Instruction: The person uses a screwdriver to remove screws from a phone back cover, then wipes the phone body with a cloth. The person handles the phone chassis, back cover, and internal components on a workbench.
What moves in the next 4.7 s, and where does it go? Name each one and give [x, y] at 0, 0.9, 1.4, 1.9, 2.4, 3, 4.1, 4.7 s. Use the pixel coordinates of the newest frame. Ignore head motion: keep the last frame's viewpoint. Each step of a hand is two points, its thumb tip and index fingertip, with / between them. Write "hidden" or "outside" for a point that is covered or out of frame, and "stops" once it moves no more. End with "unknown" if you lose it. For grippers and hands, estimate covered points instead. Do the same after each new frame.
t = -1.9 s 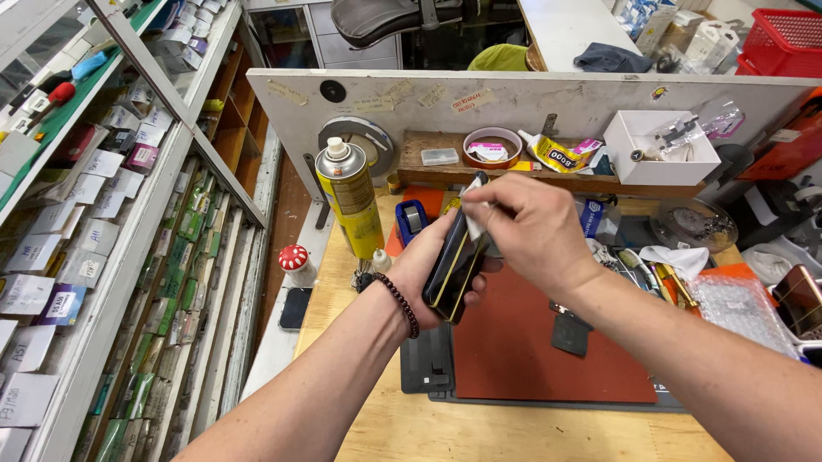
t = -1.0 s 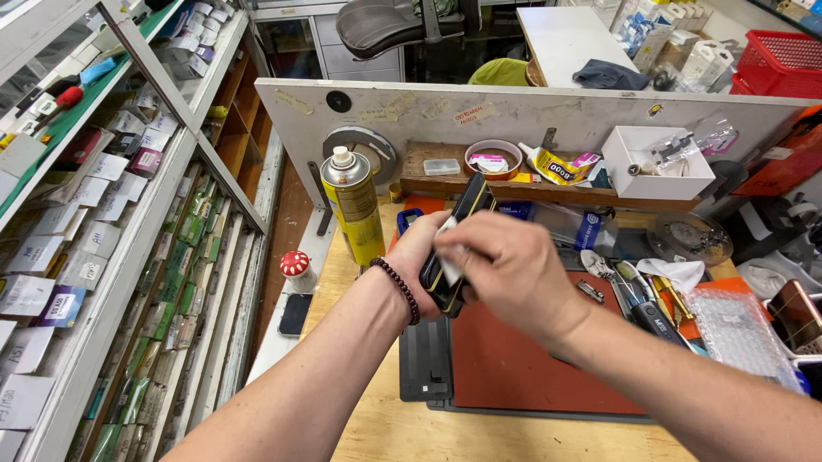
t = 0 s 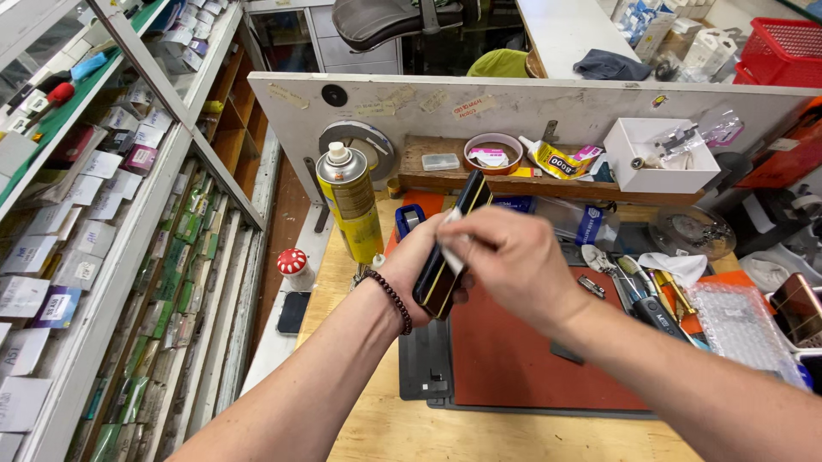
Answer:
black phone with yellow rubber bands: [453, 246] [469, 247] [453, 256] [445, 270] [445, 266] [443, 272] [370, 280] [379, 280]
small white cleaning cloth: [451, 244] [561, 152] [504, 210] [485, 222] [492, 216] [457, 209] [334, 161] [353, 133]
left hand: [454, 208]/[470, 235] [460, 197]/[490, 240] [444, 210]/[475, 244] [443, 221]/[471, 261] [443, 217]/[476, 249] [445, 221]/[468, 260] [365, 238]/[400, 264] [376, 235]/[405, 264]
right hand: [452, 236]/[446, 228] [571, 138]/[567, 134] [528, 194]/[517, 190] [496, 205]/[487, 202] [498, 209]/[491, 200] [458, 210]/[454, 195] [345, 158]/[334, 151] [362, 137]/[352, 122]

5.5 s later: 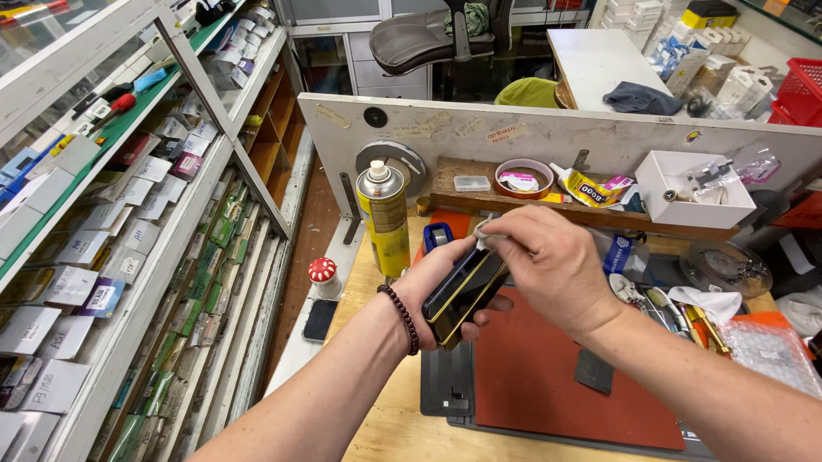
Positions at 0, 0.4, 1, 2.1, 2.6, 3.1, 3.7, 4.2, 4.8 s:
black phone with yellow rubber bands: [467, 289] [466, 284] [463, 273] [457, 268] [458, 272] [441, 291] [429, 298] [432, 283] [457, 273]
small white cleaning cloth: [483, 235] [481, 230] [440, 279] [440, 267] [425, 294] [437, 240] [371, 180] [373, 178] [475, 276]
left hand: [471, 238]/[494, 275] [465, 228]/[491, 270] [466, 227]/[481, 267] [450, 216]/[474, 266] [446, 227]/[476, 264] [427, 223]/[468, 275] [412, 253]/[456, 280] [413, 256]/[454, 255] [438, 244]/[482, 241]
right hand: [483, 244]/[479, 232] [480, 236]/[475, 223] [467, 287]/[460, 276] [455, 271]/[451, 261] [447, 292]/[442, 281] [452, 242]/[444, 233] [379, 171]/[374, 167] [377, 171]/[372, 167] [476, 274]/[473, 261]

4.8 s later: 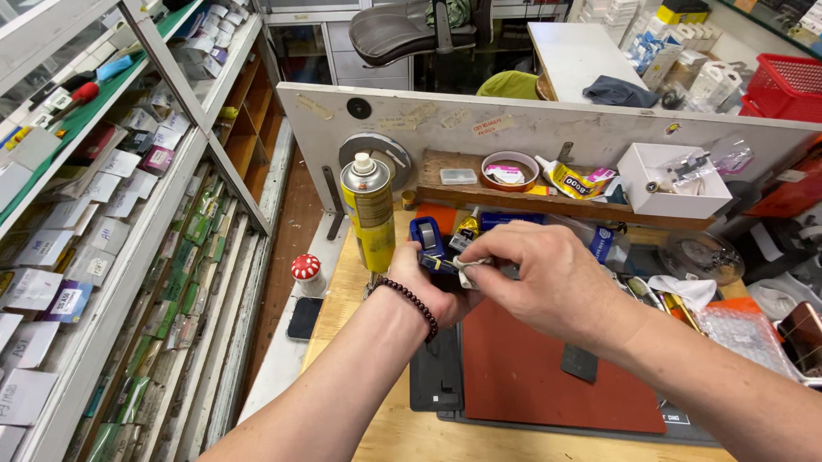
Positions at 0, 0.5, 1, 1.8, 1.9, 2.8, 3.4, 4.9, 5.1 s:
black phone with yellow rubber bands: [444, 267] [456, 239] [479, 243] [484, 267] [487, 273] [502, 287] [540, 310] [536, 283] [556, 302]
small white cleaning cloth: [465, 271] [543, 220] [528, 263] [518, 275] [525, 244] [538, 287] [586, 282] [586, 330] [605, 266]
left hand: [425, 238]/[470, 234] [413, 204]/[474, 221] [483, 217]/[500, 225] [494, 254]/[514, 262] [497, 264]/[512, 272] [515, 279]/[530, 287] [550, 302]/[563, 306] [552, 268]/[565, 274] [565, 294]/[580, 299]
right hand: [467, 269]/[463, 256] [553, 225]/[546, 217] [538, 264]/[530, 258] [530, 274]/[524, 265] [529, 243]/[523, 234] [545, 285]/[543, 275] [590, 279]/[591, 269] [597, 332]/[593, 321] [612, 266]/[608, 256]

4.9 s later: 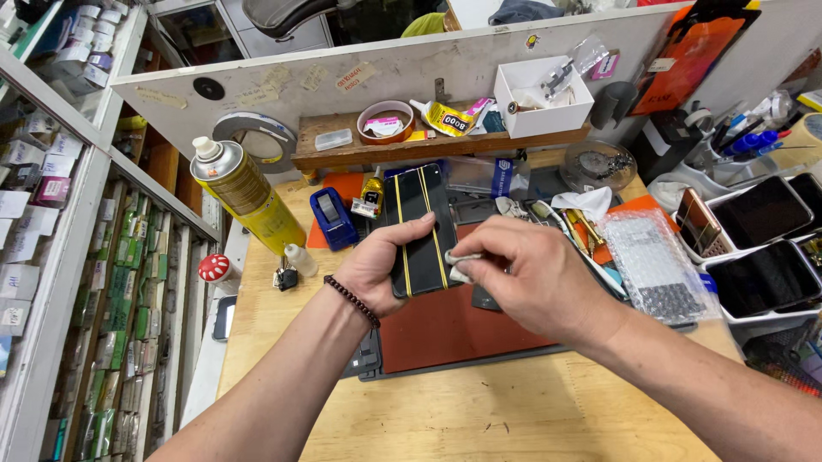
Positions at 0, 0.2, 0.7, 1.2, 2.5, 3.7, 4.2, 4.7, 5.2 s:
black phone with yellow rubber bands: [421, 231] [438, 245] [421, 250] [426, 246] [423, 244] [430, 283] [429, 279] [428, 276] [442, 274]
small white cleaning cloth: [457, 267] [465, 200] [457, 177] [454, 165] [429, 176] [454, 226] [454, 223] [456, 222] [476, 212]
left hand: [431, 213]/[449, 215] [442, 235]/[461, 237] [430, 243]/[447, 247] [444, 253]/[450, 253] [442, 258]/[443, 258] [442, 296]/[442, 299] [442, 292]/[441, 294] [442, 291]/[439, 295] [458, 275]/[466, 275]
right hand: [466, 266]/[464, 256] [470, 198]/[468, 189] [464, 173]/[463, 163] [456, 165]/[453, 157] [435, 171]/[432, 161] [457, 223]/[455, 216] [456, 220]/[453, 209] [459, 219]/[456, 208] [480, 211]/[479, 208]

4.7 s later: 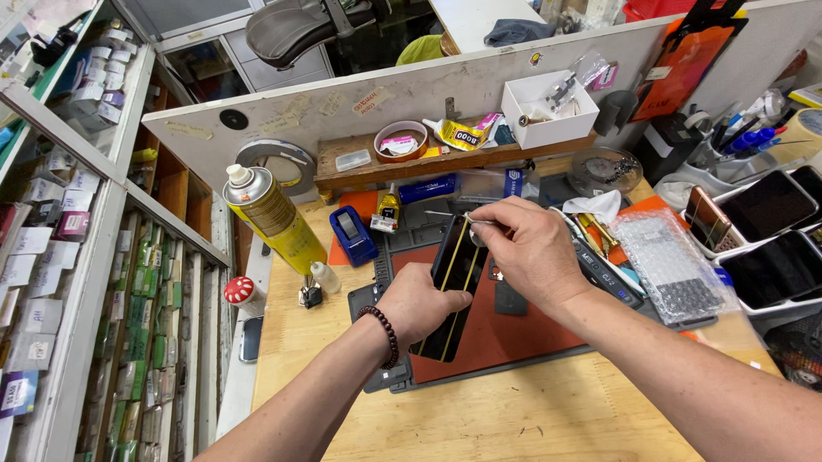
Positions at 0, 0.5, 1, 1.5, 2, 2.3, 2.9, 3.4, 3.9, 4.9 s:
black phone with yellow rubber bands: [452, 285] [467, 282] [470, 263] [408, 270] [397, 263] [424, 262] [407, 250] [426, 246] [427, 248] [447, 256]
small white cleaning cloth: [478, 231] [494, 221] [491, 245] [446, 291] [432, 282] [444, 244] [447, 278] [465, 249] [454, 261] [421, 234]
left hand: [468, 299]/[464, 303] [484, 282]/[490, 282] [477, 252]/[490, 252] [416, 253]/[428, 258] [402, 246]/[409, 251] [427, 243]/[438, 245] [412, 229]/[420, 235] [427, 221]/[449, 226] [425, 227]/[447, 229] [408, 206]/[469, 228]
right hand: [481, 228]/[477, 218] [499, 220]/[497, 217] [489, 238]/[487, 237] [451, 291]/[450, 286] [435, 279]/[433, 278] [443, 241]/[442, 241] [450, 271]/[447, 273] [468, 247]/[463, 246] [455, 267]/[455, 257] [431, 234]/[428, 225]

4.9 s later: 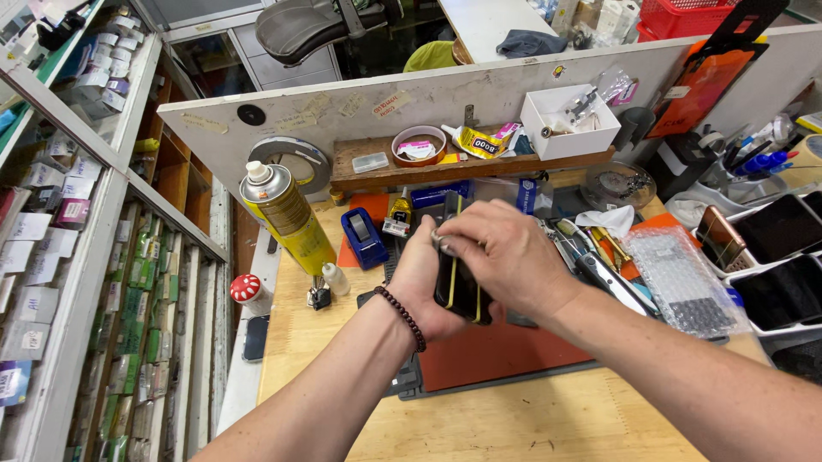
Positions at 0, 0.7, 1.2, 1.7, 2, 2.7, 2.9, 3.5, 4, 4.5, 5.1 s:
black phone with yellow rubber bands: [462, 263] [446, 267] [415, 271] [438, 237] [459, 257] [465, 261] [465, 264] [463, 267] [459, 269] [470, 257] [464, 257]
small white cleaning cloth: [441, 240] [432, 264] [489, 306] hidden hidden hidden hidden hidden hidden hidden hidden
left hand: [425, 211]/[487, 236] [403, 209]/[475, 256] [383, 228]/[439, 260] [452, 250]/[414, 245] [432, 250]/[435, 240] [434, 256]/[442, 252] [436, 258]/[443, 255] [423, 233]/[434, 242] [425, 234]/[434, 247] [436, 242]/[452, 255] [443, 262]/[446, 264]
right hand: [451, 241]/[448, 231] [442, 263]/[435, 251] [489, 303]/[498, 299] [470, 238]/[454, 255] [485, 241]/[471, 241] [495, 242]/[482, 242] [494, 245]/[481, 245] [492, 245]/[480, 247] [488, 247]/[476, 250] [499, 235]/[490, 237] [489, 236]/[479, 239]

